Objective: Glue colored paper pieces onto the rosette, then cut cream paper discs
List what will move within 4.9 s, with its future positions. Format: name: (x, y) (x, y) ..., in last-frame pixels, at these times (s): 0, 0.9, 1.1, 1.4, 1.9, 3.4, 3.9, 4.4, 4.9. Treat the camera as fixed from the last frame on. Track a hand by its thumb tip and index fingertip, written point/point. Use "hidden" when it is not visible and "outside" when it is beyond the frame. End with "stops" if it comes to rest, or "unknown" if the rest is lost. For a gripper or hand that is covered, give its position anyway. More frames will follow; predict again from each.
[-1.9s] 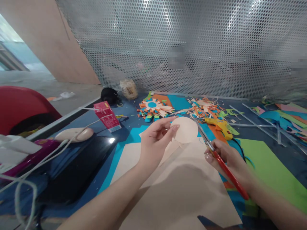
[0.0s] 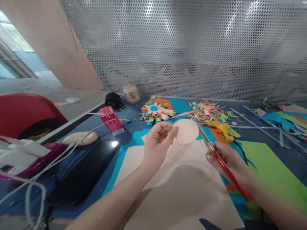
cream paper disc: (186, 131) (188, 131) (187, 131) (186, 131) (184, 132) (183, 131) (181, 131) stops
left hand: (179, 128)/(174, 128) (179, 129)/(176, 131) (178, 129)/(176, 131) (178, 127)/(175, 129) (176, 126)/(173, 127) (174, 125)/(173, 127) (172, 124)/(172, 125) stops
right hand: (203, 156)/(212, 160) (205, 154)/(211, 158) (205, 154)/(213, 158) (205, 156)/(213, 160) (204, 158)/(215, 162) (202, 158)/(216, 163) stops

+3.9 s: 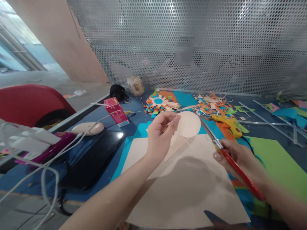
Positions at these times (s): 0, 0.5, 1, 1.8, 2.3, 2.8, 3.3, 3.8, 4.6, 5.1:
red-handled scissors: (222, 150) (222, 151) (221, 151) (221, 151) (221, 152) (221, 151) (221, 152) (220, 150) (237, 137) (233, 144)
cream paper disc: (188, 125) (186, 124) (187, 126) (186, 127) (188, 130) (188, 130) (188, 130) (187, 130) (209, 140) (204, 146)
left hand: (179, 117)/(178, 118) (177, 115)/(177, 117) (179, 116)/(179, 118) (178, 116)/(180, 118) (181, 119)/(182, 120) (182, 119)/(183, 120) (182, 119)/(183, 120) (182, 118)/(184, 120) (204, 140)/(196, 143) (200, 139)/(194, 145)
right hand: (208, 154)/(224, 159) (208, 154)/(225, 161) (209, 154)/(223, 160) (208, 155)/(224, 161) (207, 157)/(224, 161) (208, 156)/(222, 160) (207, 157)/(222, 161) (207, 154)/(227, 159) (212, 141)/(222, 139) (212, 149)/(220, 145)

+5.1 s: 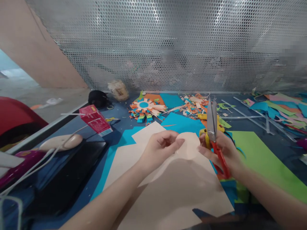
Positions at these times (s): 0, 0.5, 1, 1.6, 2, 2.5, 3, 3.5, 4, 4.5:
red-handled scissors: (213, 141) (206, 146) stops
cream paper disc: (188, 146) (179, 135) (178, 134) (176, 133) stops
left hand: (183, 140)/(178, 146) (175, 131)/(170, 137) (171, 129)/(168, 136) stops
right hand: (195, 148)/(202, 143) (193, 153)/(201, 150) stops

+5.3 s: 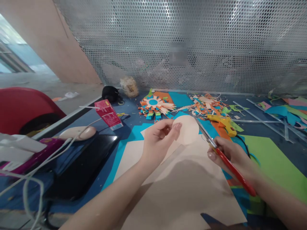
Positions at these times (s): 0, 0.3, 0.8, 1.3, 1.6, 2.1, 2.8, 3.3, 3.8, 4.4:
cream paper disc: (186, 130) (184, 128) (185, 130) (182, 128) (183, 129) (180, 129) (180, 130) (176, 126) (181, 131) (176, 125)
left hand: (181, 124)/(180, 131) (179, 121)/(178, 121) (179, 124)/(179, 126) (175, 120)/(175, 119) (177, 122)/(175, 121) (173, 118)/(175, 118) (173, 120)/(175, 119) (169, 117)/(170, 117) (174, 121)/(176, 122) (167, 116)/(168, 119)

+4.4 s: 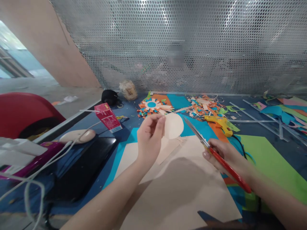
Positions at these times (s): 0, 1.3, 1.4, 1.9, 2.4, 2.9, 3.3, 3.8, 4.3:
cream paper disc: (173, 126) (181, 134) (180, 134) (179, 134) (176, 128) (181, 129) (182, 129) (180, 129) (177, 129)
left hand: (164, 118)/(166, 120) (174, 124)/(175, 125) (174, 124)/(175, 125) (172, 123)/(175, 124) (169, 120)/(169, 121) (175, 123)/(172, 125) (174, 124)/(172, 125) (172, 122)/(172, 123) (171, 121)/(171, 122)

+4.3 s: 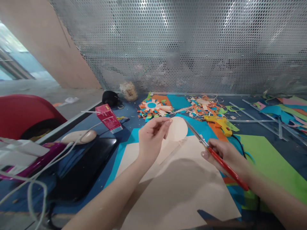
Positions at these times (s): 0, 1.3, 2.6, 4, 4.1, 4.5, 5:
red-handled scissors: (209, 148) (210, 148) (212, 139) (225, 126) (224, 126) (224, 124) (231, 121)
cream paper disc: (177, 129) (177, 132) (195, 147) (206, 131) (206, 131) (207, 129) (212, 125)
left hand: (171, 121)/(171, 122) (174, 123)/(175, 122) (193, 140)/(190, 141) (184, 132)/(182, 131) (187, 133)/(180, 128) (185, 132)/(176, 138) (187, 107)/(182, 113)
right hand: (199, 152)/(214, 157) (198, 153)/(214, 156) (197, 146)/(205, 139) (209, 128)/(218, 126) (210, 127)/(218, 126) (211, 126)/(219, 124) (217, 122)/(224, 122)

